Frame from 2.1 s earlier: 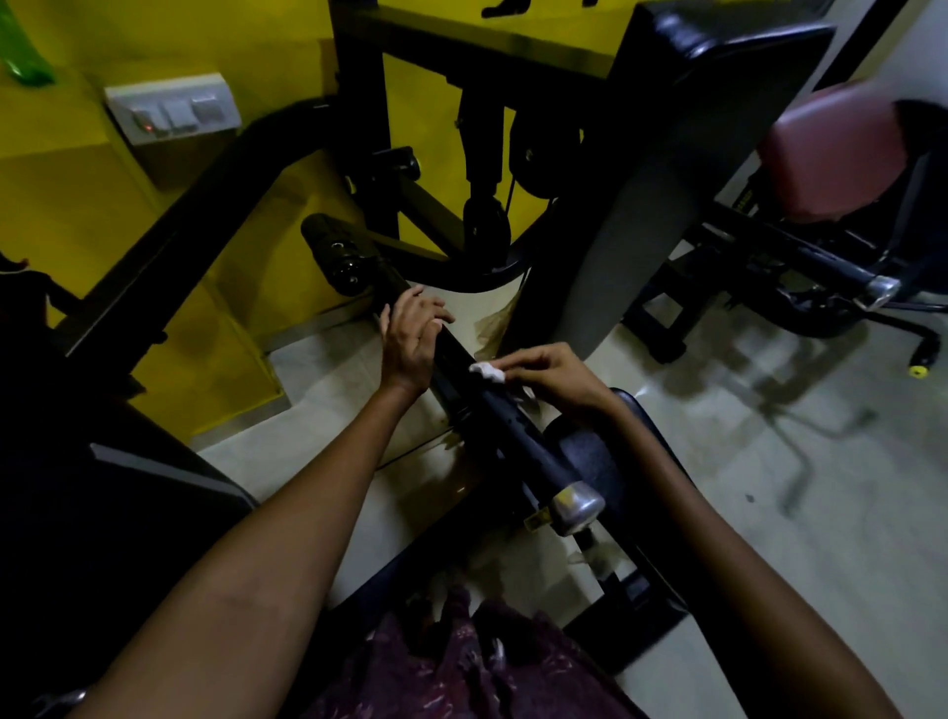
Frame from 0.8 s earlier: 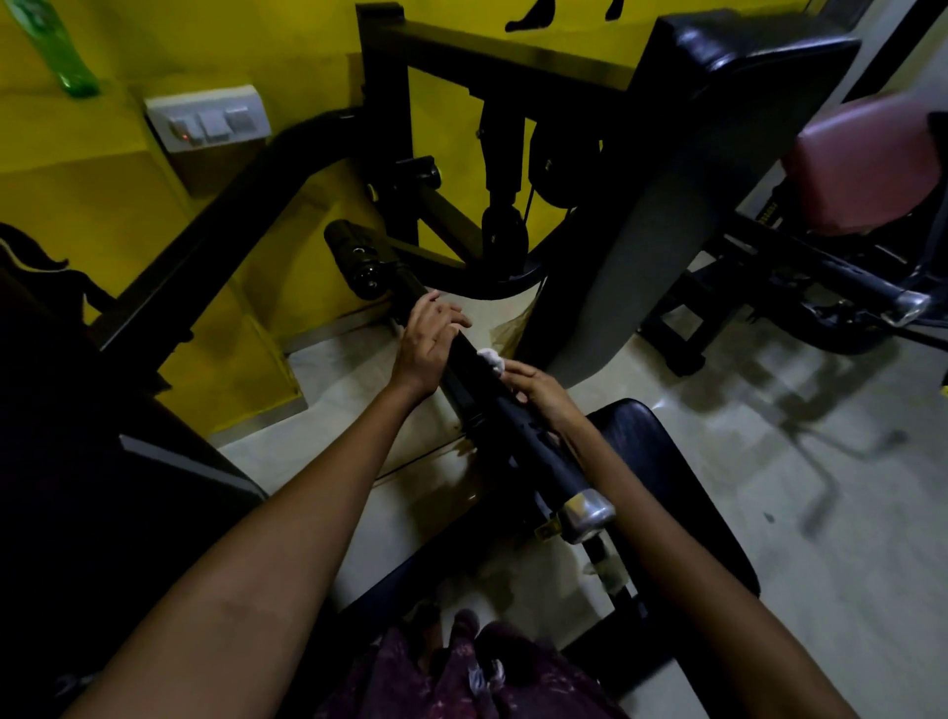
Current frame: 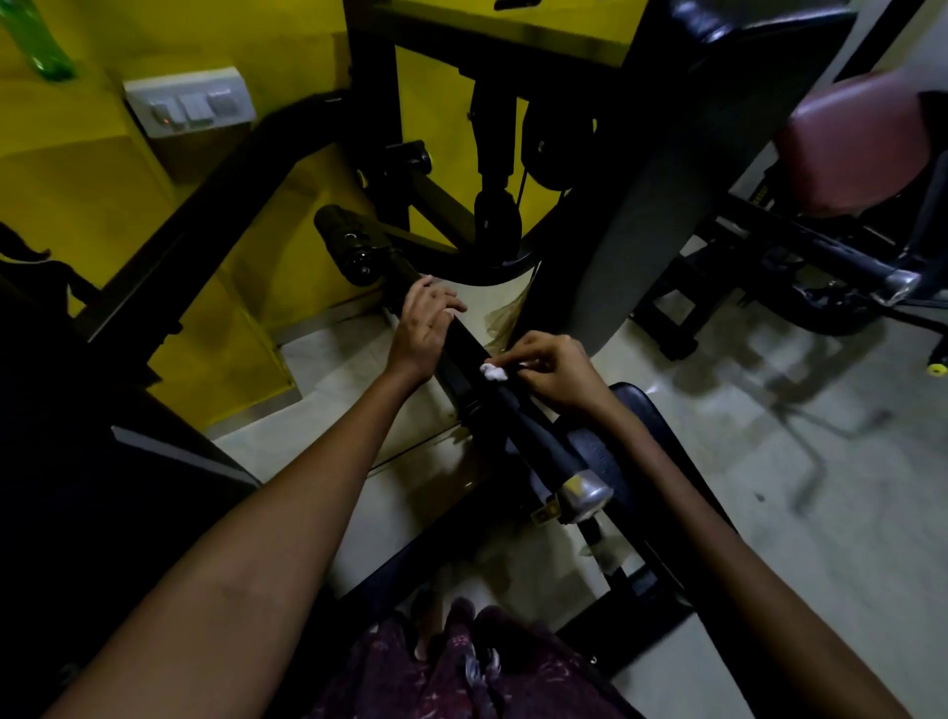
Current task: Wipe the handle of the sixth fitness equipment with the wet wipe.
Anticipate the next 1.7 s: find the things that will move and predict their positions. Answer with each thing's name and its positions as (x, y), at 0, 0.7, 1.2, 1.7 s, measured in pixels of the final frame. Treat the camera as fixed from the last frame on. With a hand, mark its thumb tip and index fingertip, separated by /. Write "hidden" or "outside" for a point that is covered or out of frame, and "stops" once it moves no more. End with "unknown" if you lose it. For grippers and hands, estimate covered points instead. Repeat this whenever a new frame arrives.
white wet wipe: (493, 371) (512, 412) (490, 391) hidden
right hand: (510, 370)/(489, 357) (518, 422)/(514, 421) (502, 391)/(494, 371) (498, 424)/(490, 413)

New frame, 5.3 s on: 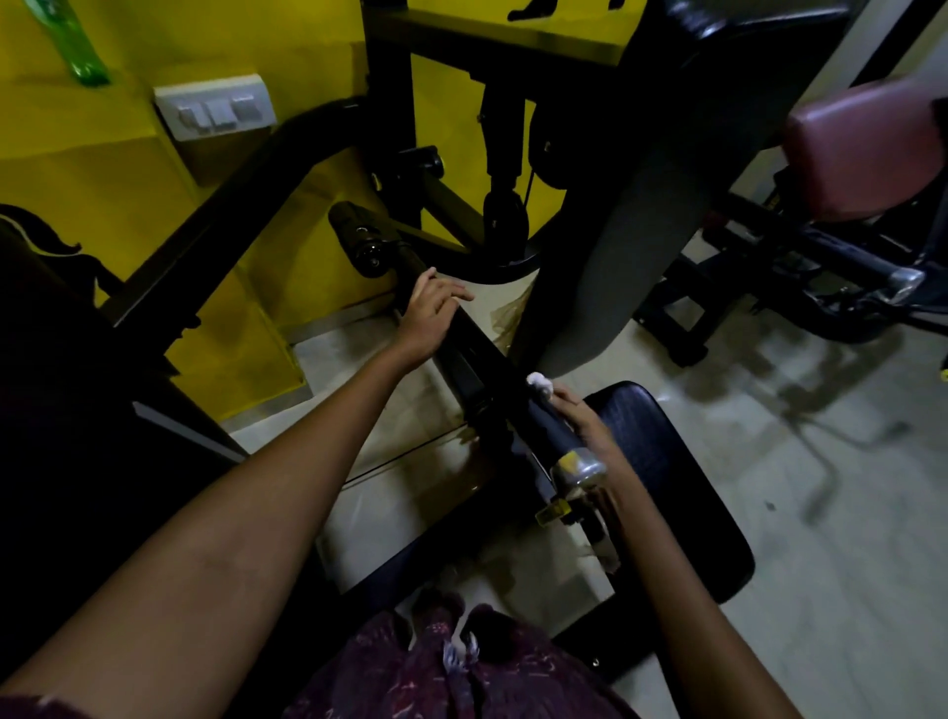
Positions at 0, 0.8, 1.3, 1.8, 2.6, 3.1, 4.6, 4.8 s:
white wet wipe: (539, 384) (517, 397) (530, 427) (548, 438) (553, 463) (572, 455) (589, 473) (610, 471)
left hand: (452, 299)/(468, 304) (451, 299)/(468, 305) (456, 297)/(467, 310) (470, 297)/(464, 307) (537, 375)/(517, 378) (542, 399)/(538, 386) (555, 402)/(554, 409) (558, 405)/(553, 409)
right hand: (535, 400)/(525, 384) (534, 424)/(515, 410) (548, 441)/(534, 439) (556, 431)/(540, 430) (573, 460)/(560, 451) (580, 457)/(575, 447) (596, 504)/(592, 486) (595, 498)/(597, 482)

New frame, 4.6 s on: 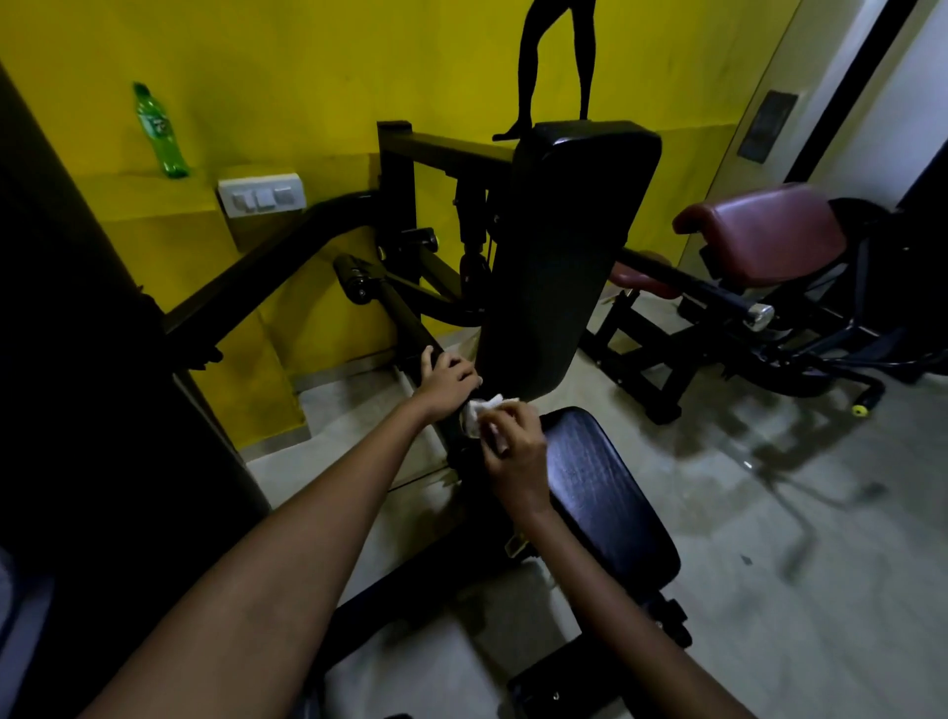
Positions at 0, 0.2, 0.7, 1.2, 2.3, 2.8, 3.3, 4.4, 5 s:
white wet wipe: (483, 411) (495, 407) (477, 408) (466, 397) (490, 402) (475, 395) (465, 404) (482, 430) (482, 419)
right hand: (488, 433)/(486, 421) (485, 426)/(486, 414) (485, 431)/(478, 418) (475, 417)/(464, 406) (497, 411)/(488, 397) (479, 411)/(471, 398) (471, 418)/(465, 408) (485, 440)/(483, 427) (492, 434)/(487, 427)

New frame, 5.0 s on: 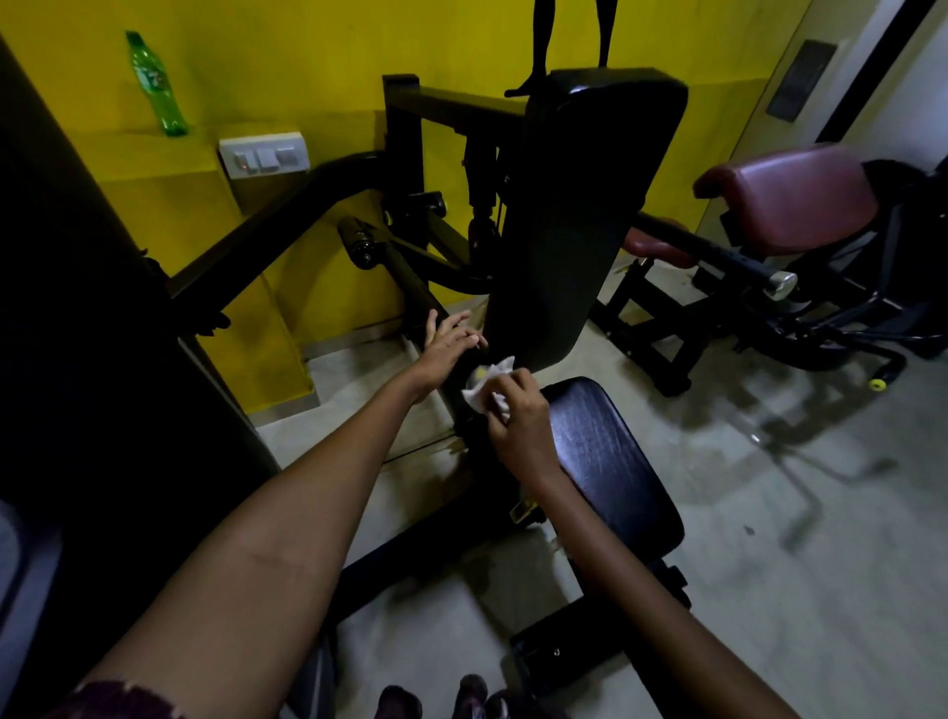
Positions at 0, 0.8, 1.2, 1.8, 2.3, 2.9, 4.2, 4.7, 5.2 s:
white wet wipe: (489, 385) (480, 359) (476, 356) (499, 354) (453, 332) (444, 334) (447, 340) (432, 313) (420, 300)
left hand: (475, 340)/(485, 350) (475, 339)/(487, 348) (473, 334)/(477, 327) (474, 347)/(468, 331) (492, 354)/(471, 340) (500, 368)/(497, 367) (504, 365)/(459, 349) (489, 332)/(430, 305) (490, 350)/(435, 316)
right hand: (499, 400)/(494, 393) (491, 372)/(489, 365) (487, 362)/(486, 359) (506, 354)/(501, 349) (467, 329)/(454, 319) (458, 337)/(453, 335) (465, 337)/(455, 334) (449, 315)/(440, 314) (436, 300)/(430, 302)

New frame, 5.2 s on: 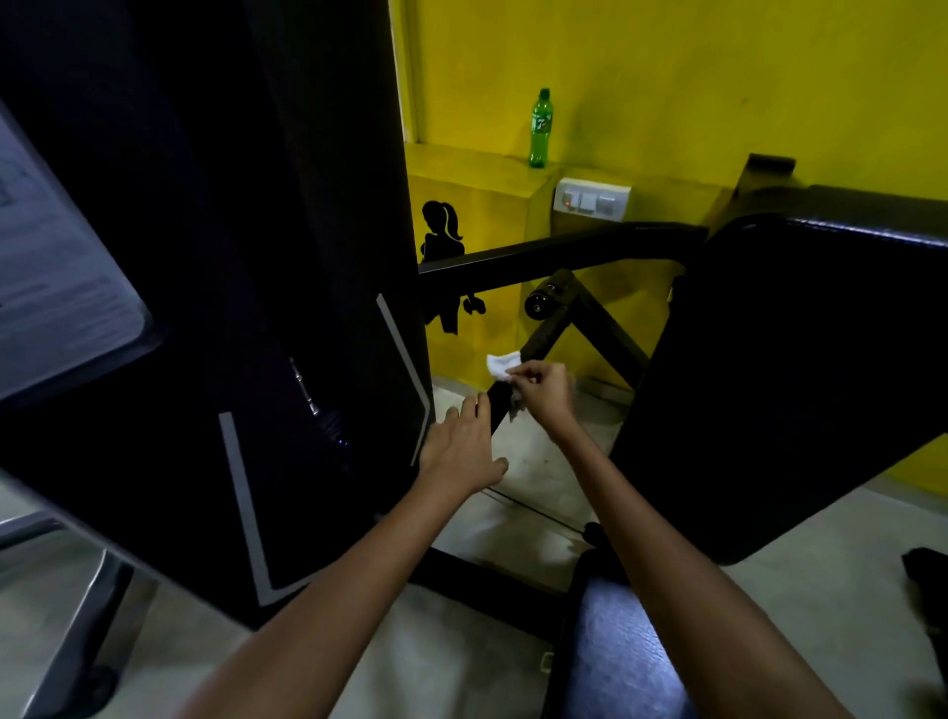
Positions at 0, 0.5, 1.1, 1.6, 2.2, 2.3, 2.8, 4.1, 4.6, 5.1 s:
white wet wipe: (502, 365) (505, 365) (531, 331) (529, 340) (549, 308) (538, 323) (524, 343) (506, 434) (500, 442) (511, 413)
left hand: (508, 453)/(481, 384) (507, 449)/(477, 380) (509, 432)/(521, 362) (539, 439)/(525, 370) (527, 414)/(521, 338) (528, 411)/(522, 338) (537, 411)/(513, 343) (484, 480)/(474, 432) (508, 459)/(489, 397) (510, 468)/(495, 394)
right hand: (517, 375)/(513, 373) (521, 376)/(516, 374) (541, 340)/(537, 340) (540, 351)/(534, 349) (559, 322)/(555, 319) (551, 333)/(545, 330) (533, 354)/(528, 354) (503, 440)/(493, 430) (484, 428)/(484, 426) (499, 410)/(489, 405)

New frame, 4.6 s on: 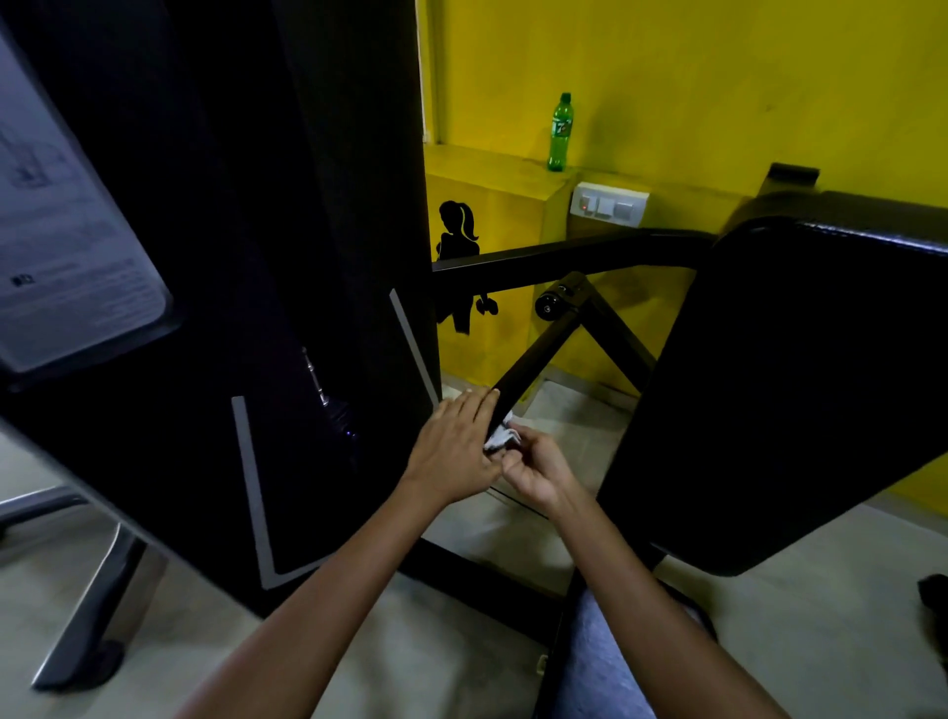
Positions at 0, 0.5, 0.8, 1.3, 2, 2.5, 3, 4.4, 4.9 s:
white wet wipe: (502, 436) (515, 410) (514, 411) (523, 370) (537, 349) (556, 334) (574, 334) (520, 350) (502, 366)
left hand: (510, 453)/(494, 392) (511, 463)/(500, 389) (522, 425)/(512, 397) (528, 447)/(515, 367) (532, 451)/(517, 369) (535, 427)/(520, 373) (526, 426)/(521, 359) (502, 453)/(488, 383) (483, 482)/(475, 407)
right hand: (488, 421)/(488, 420) (504, 406)/(494, 400) (503, 399)/(494, 391) (518, 383)/(507, 372) (529, 361)/(522, 355) (547, 359)/(551, 352) (576, 325)/(565, 329) (531, 365)/(516, 367) (515, 391)/(495, 388)

